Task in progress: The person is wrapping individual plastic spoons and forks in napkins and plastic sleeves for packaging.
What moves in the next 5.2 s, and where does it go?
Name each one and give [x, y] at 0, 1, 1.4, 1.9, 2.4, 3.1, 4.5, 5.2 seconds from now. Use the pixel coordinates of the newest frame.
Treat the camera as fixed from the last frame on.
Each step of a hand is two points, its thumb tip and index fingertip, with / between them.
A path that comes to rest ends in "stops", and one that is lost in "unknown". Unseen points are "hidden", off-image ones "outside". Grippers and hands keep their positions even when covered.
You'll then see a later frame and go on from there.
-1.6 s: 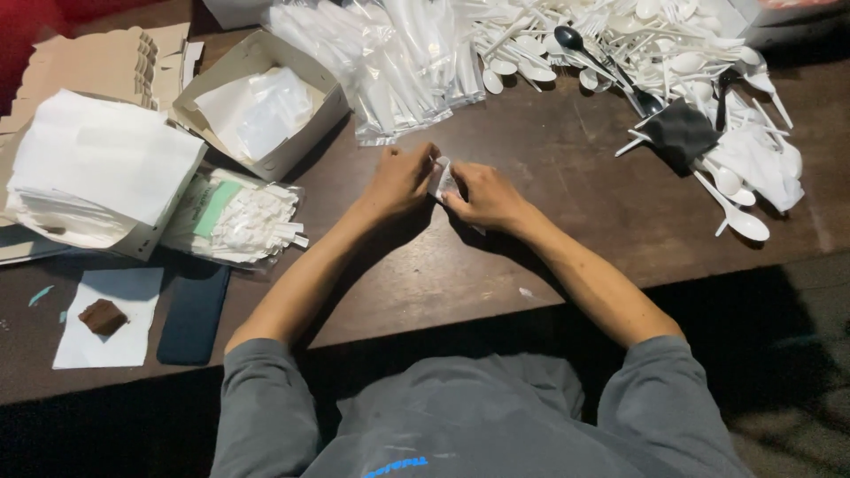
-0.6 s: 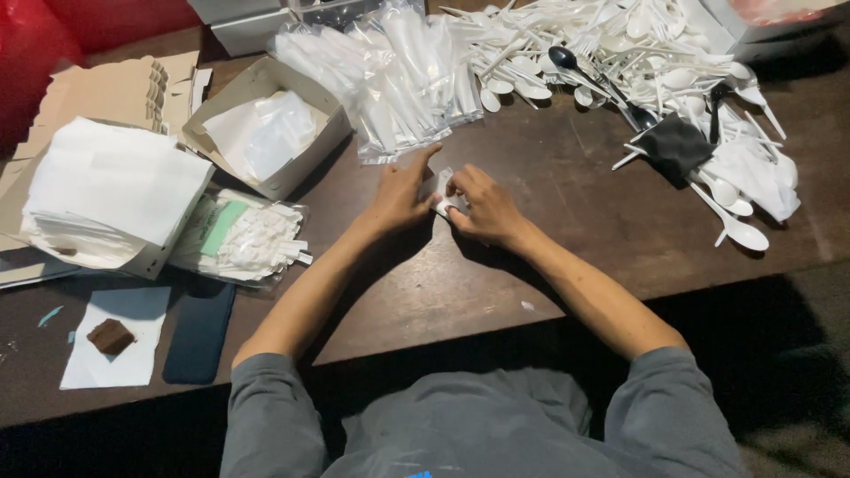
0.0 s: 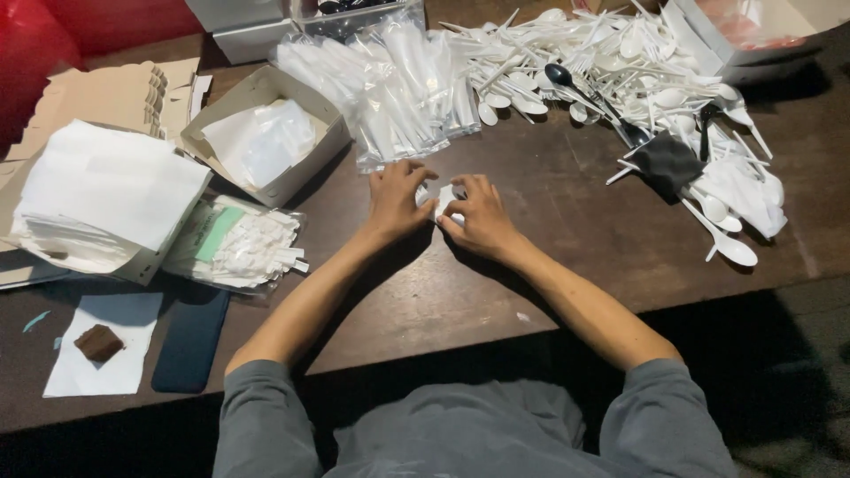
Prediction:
napkin-wrapped plastic cutlery: [448, 208] [440, 207] [454, 180] [448, 178] [446, 179] [449, 184] [472, 190] hidden
left hand: [435, 204]/[435, 177] [429, 193]/[421, 176] [455, 178]/[416, 137] [449, 175]/[434, 155] [452, 183]/[438, 163] [445, 185]/[440, 151] [463, 185]/[447, 164] [300, 134]/[298, 133]
right hand: [440, 219]/[451, 219] [437, 219]/[450, 215] [453, 190]/[461, 190] [445, 189]/[453, 180] [450, 195]/[444, 182] [450, 192]/[453, 191] [483, 192]/[492, 191] [398, 152]/[391, 147]

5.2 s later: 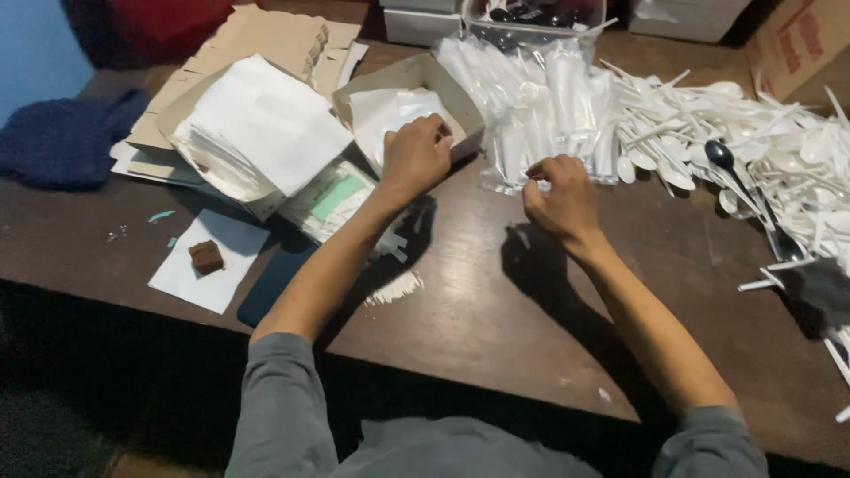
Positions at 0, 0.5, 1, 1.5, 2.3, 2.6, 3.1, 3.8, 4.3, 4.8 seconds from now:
clear plastic sleeve: hidden hidden hidden [393, 116] [392, 113] [394, 115] [465, 91] [582, 189] [579, 198] [582, 210]
left hand: [450, 137]/[447, 135] [391, 149]/[393, 134] [387, 152]/[382, 126] [395, 126]/[391, 128] [399, 128]/[398, 117] [409, 140]/[400, 132] [418, 134]/[417, 133] [526, 179]/[521, 163] [526, 180]/[519, 177] [431, 168]/[430, 169]
right hand: [535, 185]/[530, 178] [408, 146]/[405, 126] [407, 130]/[405, 131] [396, 137]/[402, 111] [407, 124]/[416, 121] [405, 113]/[411, 114] [523, 45]/[526, 55] [629, 198]/[637, 195] [627, 204]/[632, 205] [498, 209]/[502, 210]

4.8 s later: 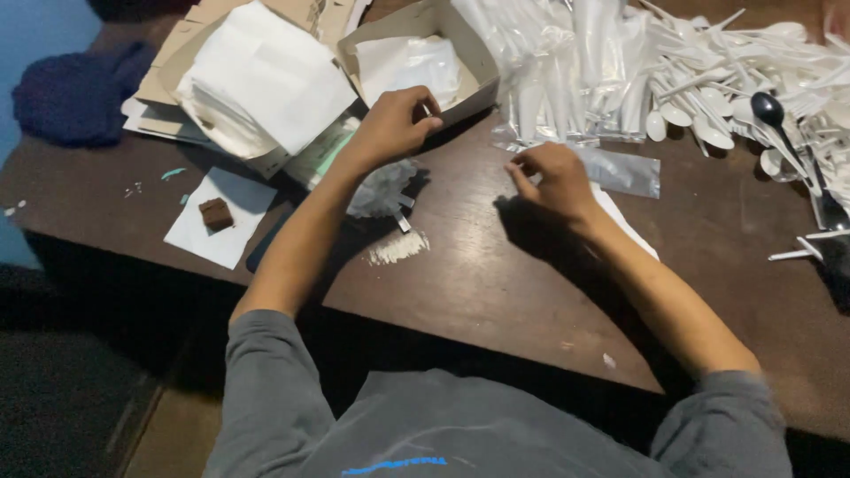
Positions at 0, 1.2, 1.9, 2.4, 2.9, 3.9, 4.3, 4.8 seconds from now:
clear plastic sleeve: [600, 169] [600, 169] [591, 159] [613, 151] [675, 118] [620, 128] [634, 102] [624, 105]
paper-wrapped toothpick: hidden [525, 185] [527, 206] stops
left hand: [437, 122]/[437, 122] [514, 192]/[513, 185] [557, 167]/[525, 160] [576, 137]/[568, 130] [684, 42]/outside [665, 100]/[653, 71] [663, 107]/[647, 85] [641, 109]/[646, 91]
right hand: [508, 167]/[512, 168] [539, 187]/[545, 185] [612, 170]/[619, 172] [626, 165]/[643, 149] [700, 46]/[708, 41] [682, 70]/[685, 62] [725, 52]/[730, 57] [680, 65]/[681, 72]

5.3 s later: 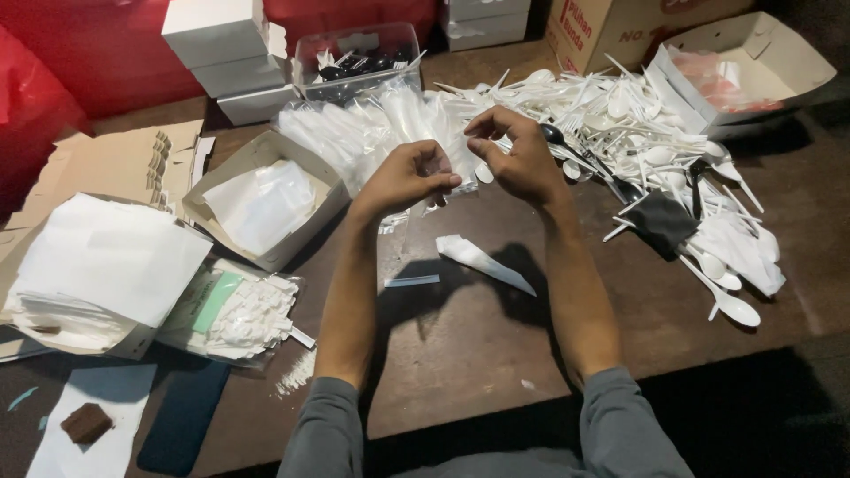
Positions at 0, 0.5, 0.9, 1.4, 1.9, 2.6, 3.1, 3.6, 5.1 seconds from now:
napkin-wrapped plastic cutlery: [486, 264] [486, 264] [486, 264] [486, 264] [486, 264] [486, 264] [486, 264] [486, 264] [548, 114]
clear plastic sleeve: [445, 173] [444, 175] [445, 171] [453, 159] [456, 166] [455, 183] [454, 207] [415, 223] [437, 193]
left hand: [460, 183]/[450, 177] [459, 182]/[449, 175] [457, 185]/[448, 162] [447, 180]/[443, 172] [441, 178]/[415, 157] [423, 222]/[447, 154] [418, 186]/[425, 135] [447, 177]/[445, 163] [448, 167]/[449, 170]
right hand: [470, 143]/[467, 133] [472, 142]/[467, 132] [487, 138]/[482, 130] [480, 167]/[481, 130] [499, 139]/[502, 124] [493, 139]/[494, 135] [482, 155]/[494, 139] [497, 166]/[498, 158] [575, 82]/[595, 85]

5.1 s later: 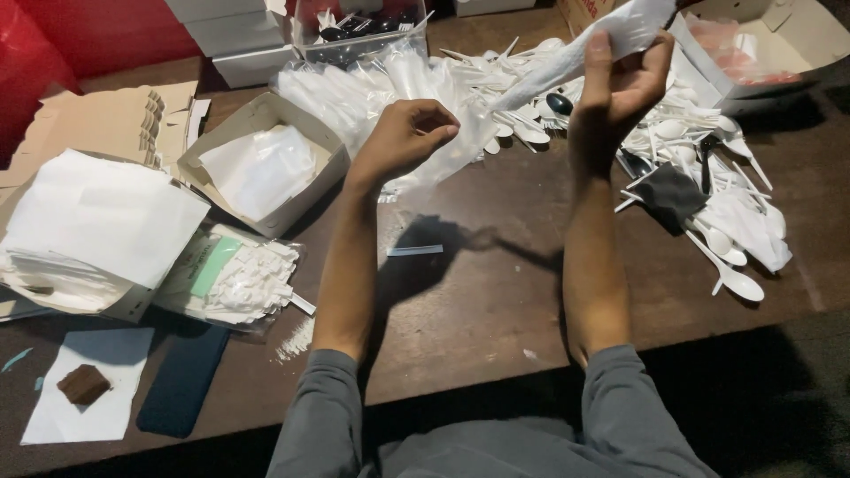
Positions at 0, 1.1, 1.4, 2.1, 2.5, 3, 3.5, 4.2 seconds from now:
napkin-wrapped plastic cutlery: [574, 58] [447, 153] [446, 150] [445, 162] [443, 162] [444, 161] [407, 150] [401, 151]
clear plastic sleeve: [445, 157] [442, 157] [441, 154] [440, 166] [438, 166] [440, 165] [411, 153] [408, 154]
left hand: [457, 129]/[458, 133] [471, 121]/[466, 103] [475, 150]/[469, 115] [483, 151]/[476, 101] [485, 147]/[476, 104] [480, 150]/[475, 102] [434, 148]/[423, 120] [431, 145]/[422, 118]
right hand: [597, 33]/[619, 38] [485, 123]/[486, 127] [495, 120]/[488, 119] [482, 126]/[487, 130] [476, 131]/[483, 129] [487, 111]/[490, 114] [484, 86]/[482, 100] [408, 252]/[412, 242]

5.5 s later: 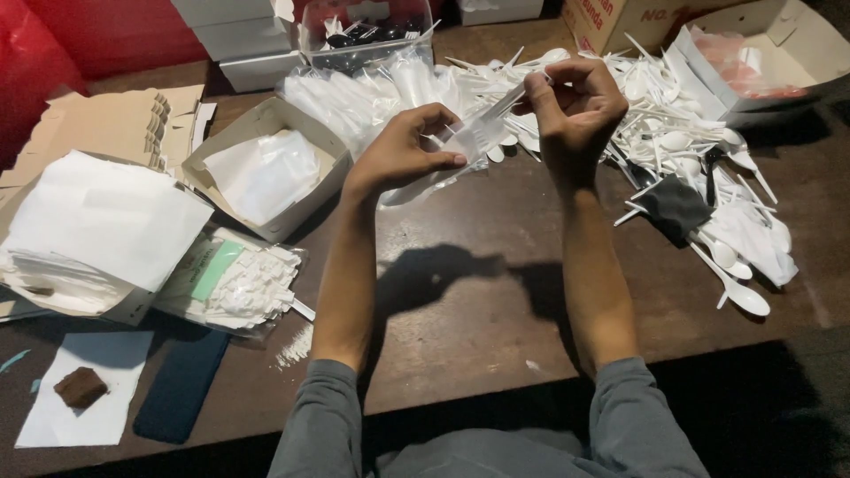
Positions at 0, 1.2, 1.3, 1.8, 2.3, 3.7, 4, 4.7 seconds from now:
napkin-wrapped plastic cutlery: [436, 173] [445, 175] [448, 178] [468, 169] [476, 169] [509, 148] [500, 156] [481, 173]
clear plastic sleeve: [436, 175] [445, 178] [448, 179] [468, 172] [478, 172] [509, 151] [500, 156] [482, 174]
left hand: [466, 162]/[461, 135] [477, 161]/[472, 133] [480, 155]/[477, 131] [474, 139]/[470, 129] [475, 127]/[478, 88] [473, 180]/[483, 159] [460, 168]/[473, 155] [474, 172]/[475, 113]
right hand: [531, 73]/[542, 77] [476, 114]/[475, 117] [472, 114]/[475, 120] [485, 108]/[486, 99] [482, 101]/[487, 96] [543, 69]/[562, 54] [532, 94]/[531, 96] [489, 122]/[489, 126]

